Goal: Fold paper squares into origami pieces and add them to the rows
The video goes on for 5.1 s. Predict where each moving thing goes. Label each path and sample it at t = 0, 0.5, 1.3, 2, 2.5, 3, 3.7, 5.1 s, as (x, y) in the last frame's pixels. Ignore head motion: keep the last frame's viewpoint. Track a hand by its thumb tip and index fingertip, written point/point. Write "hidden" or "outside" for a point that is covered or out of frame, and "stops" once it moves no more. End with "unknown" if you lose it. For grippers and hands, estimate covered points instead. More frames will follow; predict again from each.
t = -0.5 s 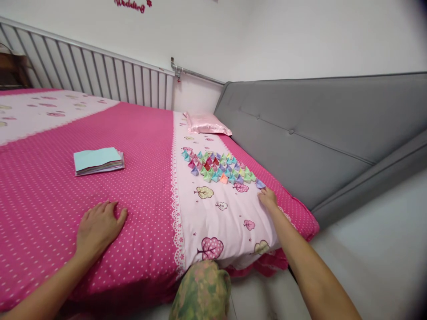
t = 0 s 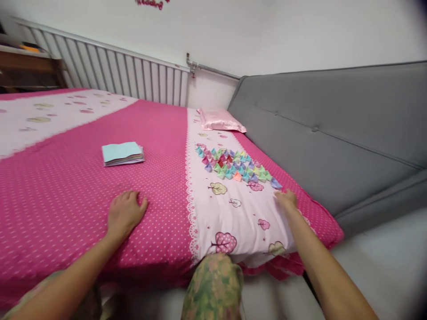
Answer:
light blue paper square: (121, 150) (121, 150) (121, 150) (121, 150) (121, 150) (121, 150) (121, 151) (172, 164)
left hand: (146, 198)/(139, 194) (141, 203)/(138, 198) (128, 154)/(117, 150) (135, 158)/(129, 156) (136, 158)/(130, 157) (137, 158)/(131, 157) (132, 158)/(132, 158) (178, 176)/(179, 167)

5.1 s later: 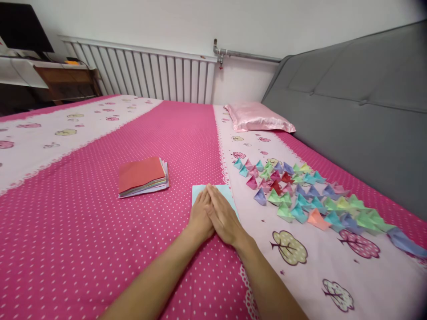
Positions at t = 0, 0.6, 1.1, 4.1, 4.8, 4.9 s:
left hand: (219, 210)/(218, 193) (214, 208)/(208, 191) (204, 194)/(188, 184) unknown
right hand: (208, 206)/(208, 186) (211, 202)/(213, 191) (224, 194)/(236, 185) (207, 206)/(210, 193) (208, 204)/(211, 191) (210, 202)/(213, 190)

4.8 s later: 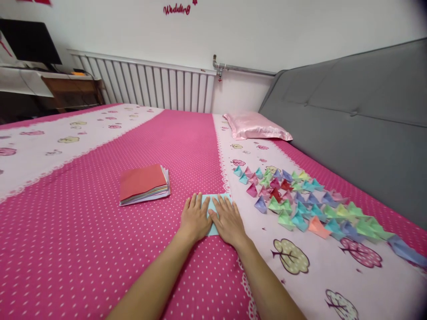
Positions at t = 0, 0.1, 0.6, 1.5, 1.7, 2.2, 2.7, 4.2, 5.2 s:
light blue paper square: (213, 212) (213, 212) (214, 213) (214, 214) (214, 214) (215, 215) (220, 202) (213, 215) (215, 215)
left hand: (212, 212)/(209, 197) (213, 212)/(207, 196) (199, 203)/(191, 192) (215, 213)/(213, 199) (214, 213)/(211, 199) (201, 202)/(193, 192) (203, 192)/(193, 186) (204, 213)/(202, 201) (216, 216)/(215, 201)
right hand: (210, 211)/(213, 198) (212, 209)/(215, 197) (228, 205)/(233, 193) (209, 214)/(212, 198) (210, 213)/(215, 198) (225, 200)/(231, 192) (237, 195)/(245, 187) (221, 199)/(225, 183) (212, 209)/(222, 197)

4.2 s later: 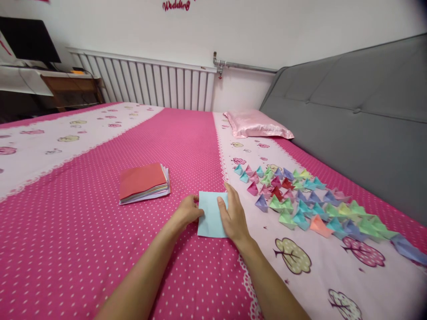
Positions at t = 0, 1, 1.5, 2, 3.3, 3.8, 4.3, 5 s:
light blue paper square: (213, 214) (216, 214) (215, 215) (221, 215) (221, 198) (220, 195) (220, 188) (219, 196)
left hand: (204, 212)/(202, 200) (217, 215)/(215, 200) (203, 202)/(198, 192) (205, 215)/(204, 201) (206, 202)/(210, 184) (210, 199)/(210, 181) (207, 194)/(209, 187) (211, 196)/(215, 195)
right hand: (221, 198)/(225, 182) (212, 208)/(223, 196) (224, 199)/(234, 193) (242, 208)/(243, 195) (232, 205)/(230, 185) (234, 203)/(232, 184) (232, 196)/(231, 187) (225, 198)/(221, 195)

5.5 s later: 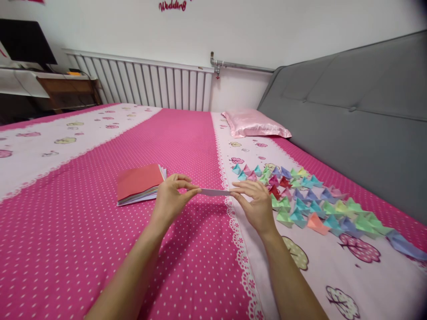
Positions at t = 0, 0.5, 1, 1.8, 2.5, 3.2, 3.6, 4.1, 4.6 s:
light blue paper square: (216, 192) (217, 192) (214, 186) (208, 184) (208, 183) (206, 187) (217, 197) (212, 181) (208, 183)
left hand: (200, 188)/(198, 188) (194, 181)/(193, 182) (205, 179)/(220, 193) (206, 184)/(212, 181) (214, 194)/(218, 186) (211, 194)/(217, 189) (204, 202)/(216, 196) (199, 182)/(195, 172) (211, 185)/(215, 179)
right hand: (232, 192)/(230, 191) (242, 186)/(239, 183) (235, 189)/(231, 185) (230, 198)/(217, 194) (229, 198)/(218, 193) (234, 193)/(229, 177) (226, 197)/(227, 181) (238, 194)/(230, 196) (235, 196)/(226, 195)

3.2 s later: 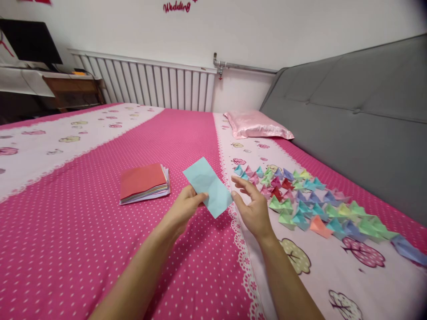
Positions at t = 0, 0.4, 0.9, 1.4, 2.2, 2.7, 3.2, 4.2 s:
light blue paper square: (208, 187) (220, 197) (215, 181) (211, 183) (210, 181) (213, 181) (217, 181) (219, 179)
left hand: (214, 194)/(219, 190) (206, 202)/(218, 197) (202, 182)/(198, 172) (214, 185)/(217, 179) (213, 185)/(220, 183) (212, 184)/(223, 184) (218, 188)/(229, 188) (223, 193)/(224, 197)
right hand: (236, 193)/(232, 177) (228, 198)/(230, 182) (240, 195)/(232, 197) (237, 196)/(229, 195) (230, 197)/(224, 191) (227, 199)/(223, 193) (232, 192)/(233, 194) (234, 190)/(233, 194)

